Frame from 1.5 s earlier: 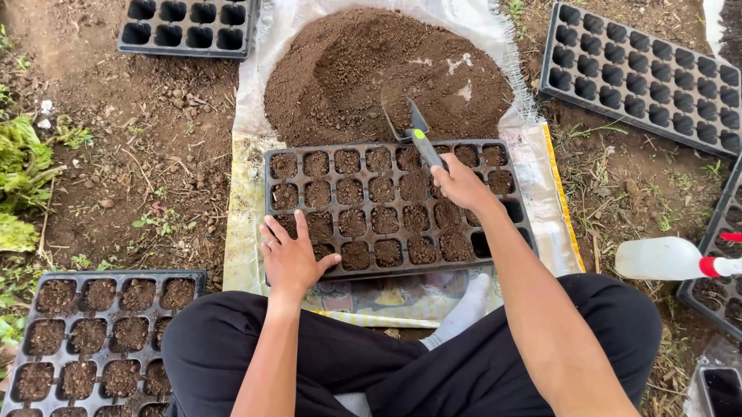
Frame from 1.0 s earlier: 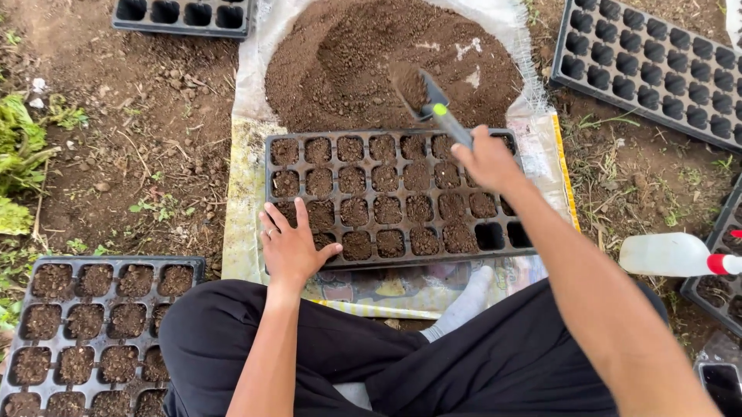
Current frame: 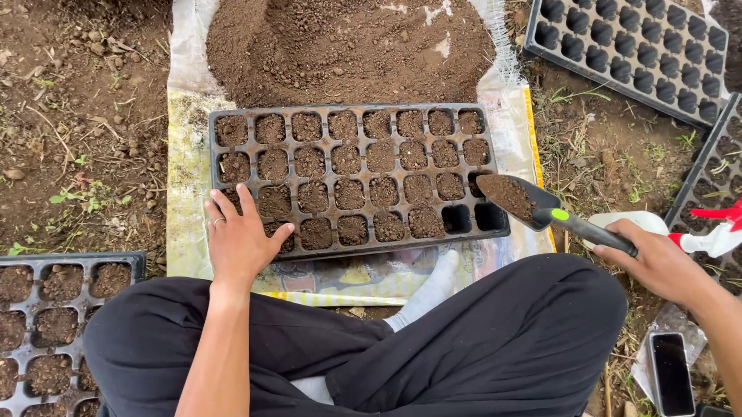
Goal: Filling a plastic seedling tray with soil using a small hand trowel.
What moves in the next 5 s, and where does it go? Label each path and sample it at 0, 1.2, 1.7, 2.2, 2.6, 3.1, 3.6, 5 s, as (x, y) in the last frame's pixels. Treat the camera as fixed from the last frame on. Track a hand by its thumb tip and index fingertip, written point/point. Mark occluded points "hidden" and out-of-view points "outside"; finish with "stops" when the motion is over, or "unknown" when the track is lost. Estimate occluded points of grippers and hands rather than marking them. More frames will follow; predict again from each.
black hand trowel with green dot: (558, 214) (565, 190) (546, 115) (415, 60) (367, 75) (364, 86) (342, 77) (353, 40)
left hand: (288, 225)/(236, 186) (288, 224)/(241, 189) (296, 246)/(240, 185) (293, 249)/(234, 186) (295, 249)/(236, 186) (297, 250)/(240, 185) (295, 248)/(238, 184) (292, 258)/(236, 195)
right hand: (600, 250)/(606, 244) (626, 211)/(642, 202) (589, 157)/(603, 140) (437, 98)/(447, 85) (393, 111)/(398, 89) (390, 124)/(395, 100) (365, 115)/(375, 97) (367, 92)/(377, 76)

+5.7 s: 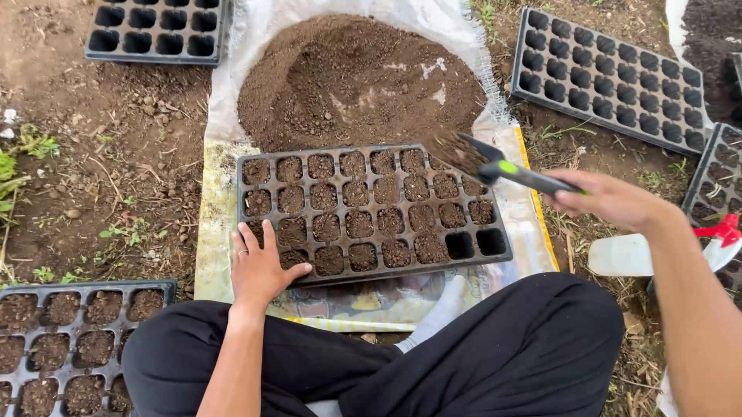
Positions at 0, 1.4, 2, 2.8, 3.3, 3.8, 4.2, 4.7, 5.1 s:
black hand trowel with green dot: (507, 168) (521, 216) (427, 98) (368, 85) (346, 93) (398, 76) (463, 85) (561, 206) (552, 238)
left hand: (309, 266)/(263, 221) (310, 268)/(259, 222) (308, 278)/(256, 219) (310, 282)/(260, 223) (312, 282)/(259, 222) (312, 282)/(259, 227) (315, 280)/(264, 223) stops
right hand: (559, 199)/(535, 180) (586, 213)/(564, 200) (454, 132)/(461, 119) (385, 120)/(388, 98) (369, 121)/(365, 114) (425, 121)/(422, 102) (499, 124)/(491, 109) (621, 237)/(598, 219) (618, 248)/(598, 233)

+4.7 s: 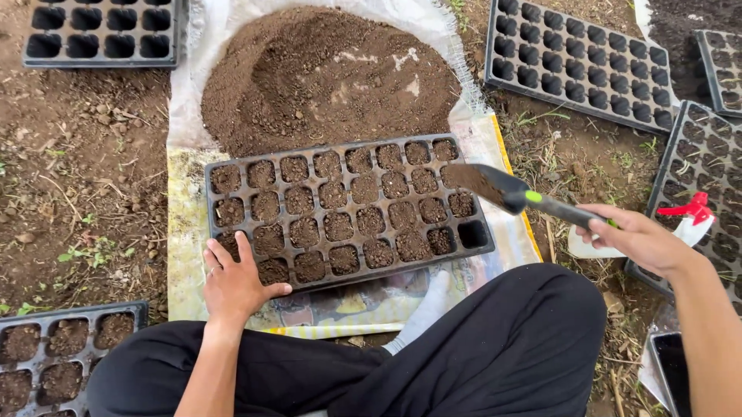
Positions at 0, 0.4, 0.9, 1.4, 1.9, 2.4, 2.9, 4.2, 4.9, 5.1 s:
black hand trowel with green dot: (532, 197) (525, 229) (523, 220) (528, 224) (526, 230) (548, 223) (547, 218) (344, 84) (307, 80) (316, 82)
right hand: (591, 225)/(569, 208) (589, 236)/(569, 222) (590, 212)/(570, 201) (597, 218)/(574, 206) (592, 229)/(571, 216) (617, 229)/(594, 213) (623, 210)/(600, 200) (367, 110)/(374, 111) (325, 105)/(324, 116) (338, 108)/(332, 117)

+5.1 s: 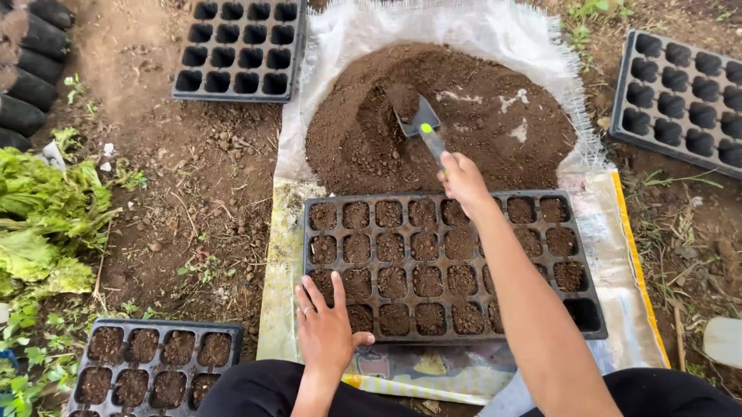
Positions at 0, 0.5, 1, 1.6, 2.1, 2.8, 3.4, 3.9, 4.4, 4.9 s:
black hand trowel with green dot: (425, 127) (467, 157) (512, 150) (683, 296) (711, 357) (736, 266) (591, 127) (575, 168) (564, 171) (550, 178)
left hand: (372, 338)/(330, 274) (368, 340)/(326, 277) (368, 346)/(326, 280) (374, 341)/(334, 278) (375, 342)/(345, 277) stops
right hand: (446, 155)/(437, 163) (501, 186)/(488, 188) (551, 181)/(538, 181) outside outside outside (616, 175)/(612, 168) (601, 209)/(597, 196) (595, 211)/(585, 200) (594, 211)/(584, 193)

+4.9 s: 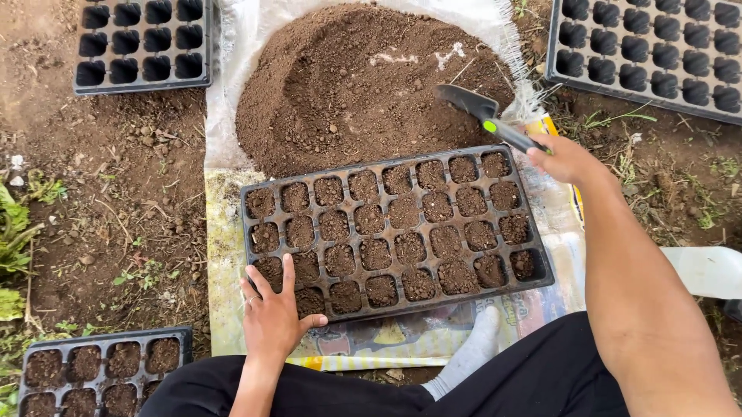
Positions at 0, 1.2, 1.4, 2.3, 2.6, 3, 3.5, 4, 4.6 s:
black hand trowel with green dot: (489, 125) (459, 123) (447, 121) (472, 105) (536, 132) (630, 229) (639, 246) (649, 252) (607, 182)
right hand: (533, 154)/(525, 137) (509, 135)/(496, 127) (495, 132)/(491, 145) (541, 110)/(527, 130) (622, 144)/(596, 162) outside/(714, 246) outside/(741, 258) outside/(731, 241) (710, 186)/(673, 196)

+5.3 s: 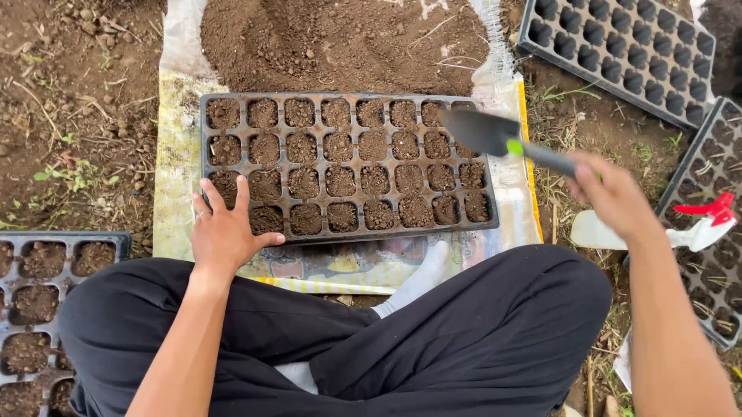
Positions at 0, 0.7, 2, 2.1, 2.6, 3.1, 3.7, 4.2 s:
black hand trowel with green dot: (514, 146) (530, 191) (532, 187) (533, 187) (530, 182) (522, 191) (522, 201) (500, 204)
left hand: (284, 239)/(238, 176) (279, 239)/(235, 178) outside outside/(593, 403) outside/(514, 397) (127, 225)/(140, 186) (232, 202)/(196, 174) (236, 206)/(201, 181)
right hand: (577, 167)/(558, 161) (593, 216)/(579, 195) (599, 207)/(587, 222) (598, 206)/(589, 219) (584, 214)/(579, 206) (559, 232)/(560, 215) (565, 224)/(549, 214) (543, 241)/(530, 213)

